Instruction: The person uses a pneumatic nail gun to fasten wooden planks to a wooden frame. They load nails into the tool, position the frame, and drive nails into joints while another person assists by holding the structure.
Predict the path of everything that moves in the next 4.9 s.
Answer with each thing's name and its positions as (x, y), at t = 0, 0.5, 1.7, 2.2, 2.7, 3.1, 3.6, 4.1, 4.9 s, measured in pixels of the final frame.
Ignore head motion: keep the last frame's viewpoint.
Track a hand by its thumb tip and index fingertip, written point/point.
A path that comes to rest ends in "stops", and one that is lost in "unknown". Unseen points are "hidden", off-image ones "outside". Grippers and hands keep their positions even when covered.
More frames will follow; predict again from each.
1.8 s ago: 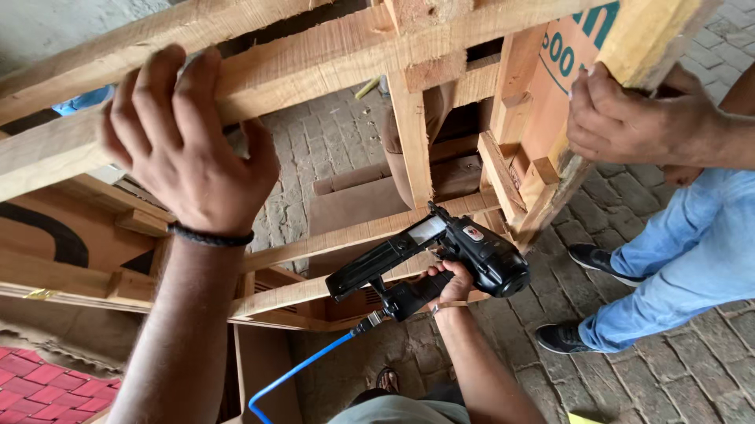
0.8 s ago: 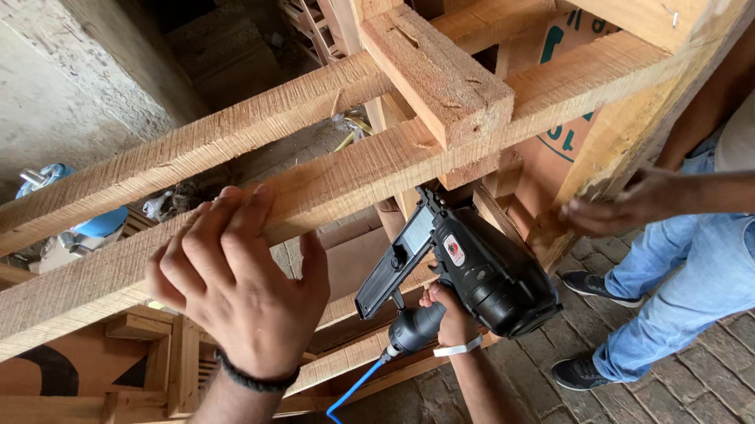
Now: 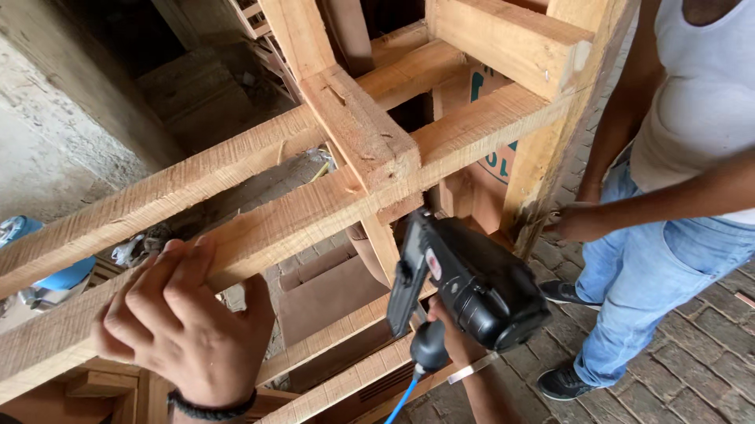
black pneumatic nail gun with blue hose: (458, 283) (480, 266) outside (501, 385) (480, 340) (480, 333) (479, 336) (489, 330) (462, 353)
left hand: (230, 276)/(199, 261) (210, 303)/(184, 294) (410, 364)/(392, 353) (411, 346)/(400, 364) (415, 337)/(398, 355) (419, 334)/(401, 352) (417, 334)/(399, 351) (417, 330)/(402, 350) (407, 328)/(393, 345)
right hand: (434, 300)/(433, 302) (455, 277)/(456, 271) outside (474, 350)/(478, 343) (457, 338)/(462, 329) (463, 345)/(468, 335) (460, 334)/(465, 324) (452, 343)/(457, 333) (446, 360)/(450, 349)

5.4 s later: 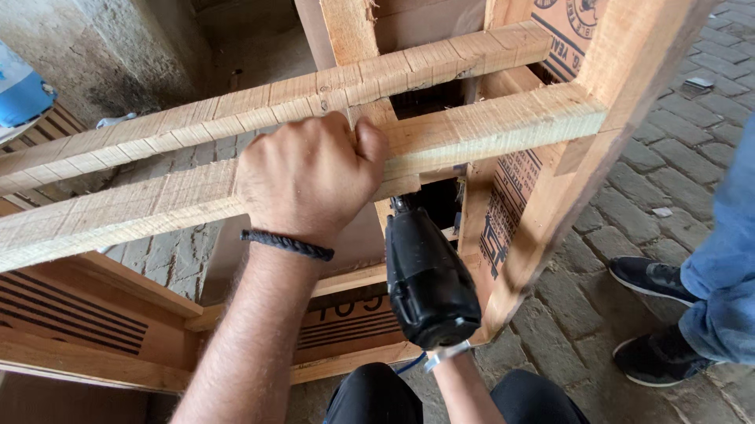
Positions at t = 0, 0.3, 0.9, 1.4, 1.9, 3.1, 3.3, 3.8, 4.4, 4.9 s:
black pneumatic nail gun with blue hose: (425, 276) (457, 300) (482, 303) (481, 310) (483, 306) (486, 311) (485, 311) (477, 315) (434, 324) (435, 326)
left hand: (357, 115)/(333, 158) (357, 111)/(327, 162) (355, 116)/(323, 162) (347, 119)/(316, 168) (340, 125)/(330, 142) (391, 225)/(380, 227) stops
right hand: (408, 278)/(418, 264) (426, 307)/(437, 293) (462, 295)/(485, 276) (467, 296)/(487, 276) (462, 292)/(478, 270) (461, 311)/(477, 297) (461, 308)/(475, 296) (452, 315)/(459, 307) (410, 341)/(412, 345) (409, 339)/(410, 343)

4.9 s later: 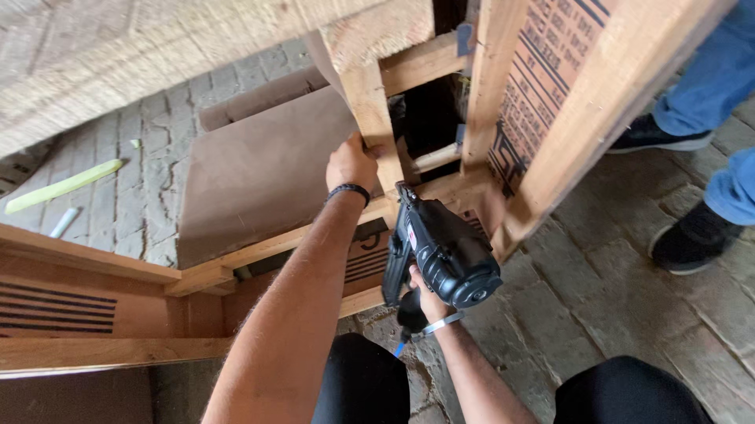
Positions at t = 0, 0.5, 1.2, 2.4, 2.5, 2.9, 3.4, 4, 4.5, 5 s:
black pneumatic nail gun with blue hose: (439, 252) (447, 282) (447, 273) (514, 307) (570, 294) hidden hidden hidden hidden hidden
left hand: (383, 146)/(366, 145) (377, 146)/(360, 144) (375, 146)/(356, 146) (416, 250)/(410, 245) (441, 296)/(436, 290) (491, 157)/(482, 165) unknown
right hand: (412, 269)/(414, 273) (442, 282)/(437, 276) (444, 277)/(440, 267) (478, 274)/(472, 270) (518, 250)/(507, 243) unknown

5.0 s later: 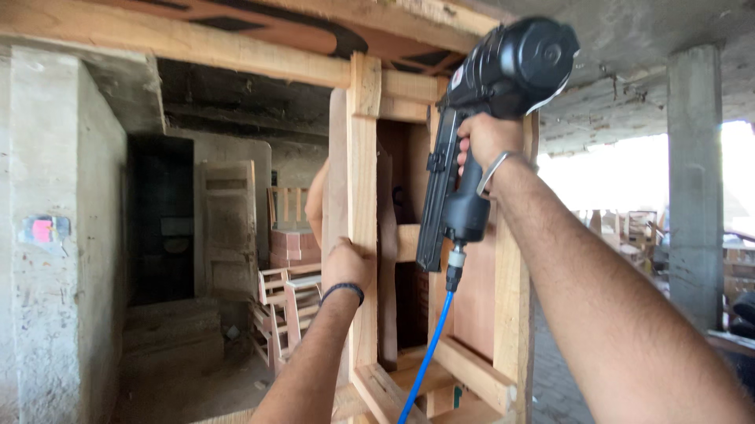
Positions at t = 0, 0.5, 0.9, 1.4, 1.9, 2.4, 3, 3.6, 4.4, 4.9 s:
black pneumatic nail gun with blue hose: (484, 118) (482, 130) (482, 144) (474, 134) (473, 133) (468, 129) (467, 129) (477, 117) (469, 116) (468, 114)
left hand: (369, 255)/(351, 248) (374, 254)/(356, 247) (372, 254)/(354, 249) (361, 250)/(346, 246) (358, 253)/(342, 245) (359, 255)/(342, 247) (367, 190)/(340, 179) (364, 191)/(335, 180) stops
right hand: (462, 131)/(464, 135) (467, 137)/(467, 142) (464, 149)/(465, 154) (452, 147)/(453, 149) (450, 142)/(450, 143) (448, 142)/(448, 145) (444, 143)/(443, 147) (454, 131)/(454, 134) (444, 129)/(445, 132) (445, 129)/(445, 132)

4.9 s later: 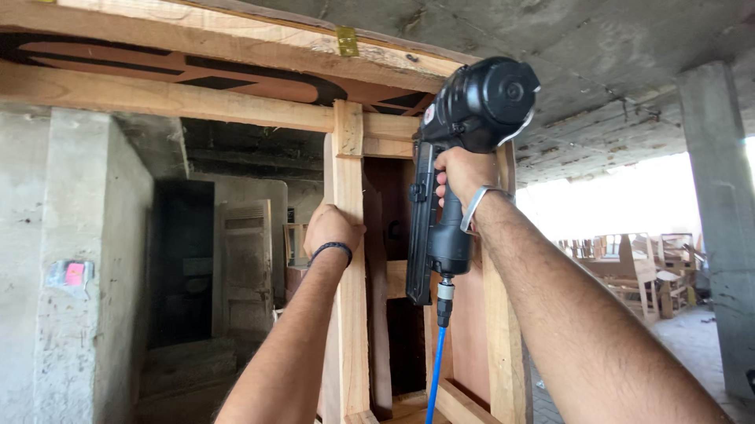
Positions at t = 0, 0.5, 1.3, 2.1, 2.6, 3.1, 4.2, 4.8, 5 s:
black pneumatic nail gun with blue hose: (460, 151) (463, 153) (460, 149) (459, 155) (445, 150) (441, 150) (466, 142) stops
left hand: (363, 229)/(336, 218) (364, 231)/(343, 220) (356, 219)/(347, 217) (358, 232)/(339, 215) (358, 229)/(340, 212) (348, 225)/(341, 219) (356, 227)/(336, 208) stops
right hand: (439, 166)/(439, 169) (441, 166)/(442, 168) (437, 162)/(435, 164) (435, 169)/(435, 172) (422, 164)/(423, 168) (416, 161)/(418, 164) (441, 154)/(442, 158) stops

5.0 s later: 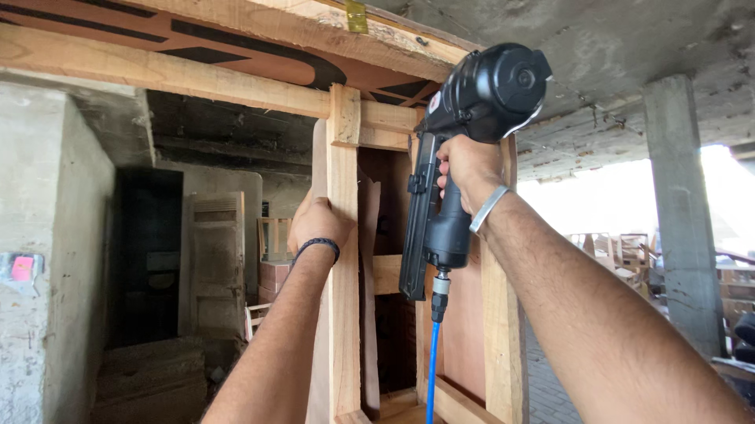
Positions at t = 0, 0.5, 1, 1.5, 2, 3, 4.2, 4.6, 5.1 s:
black pneumatic nail gun with blue hose: (465, 139) (479, 242) (485, 252) (487, 249) (493, 253) (494, 257) (484, 260) (471, 283) (412, 320)
left hand: (351, 222)/(331, 203) (344, 215)/(334, 204) (360, 273)/(340, 265) (366, 287)/(347, 279) (368, 291)/(345, 281) (363, 292)/(346, 281) (361, 296)/(340, 282) (337, 292)/(331, 283) (326, 398)/(357, 322)
right hand: (443, 154)/(443, 157) (459, 251)/(459, 253) (466, 266)/(470, 267) (465, 257)/(470, 258) (476, 262)/(479, 264) (474, 266)/(478, 266) (459, 266)/(464, 267) (467, 273)/(470, 278) (410, 303)/(410, 310)

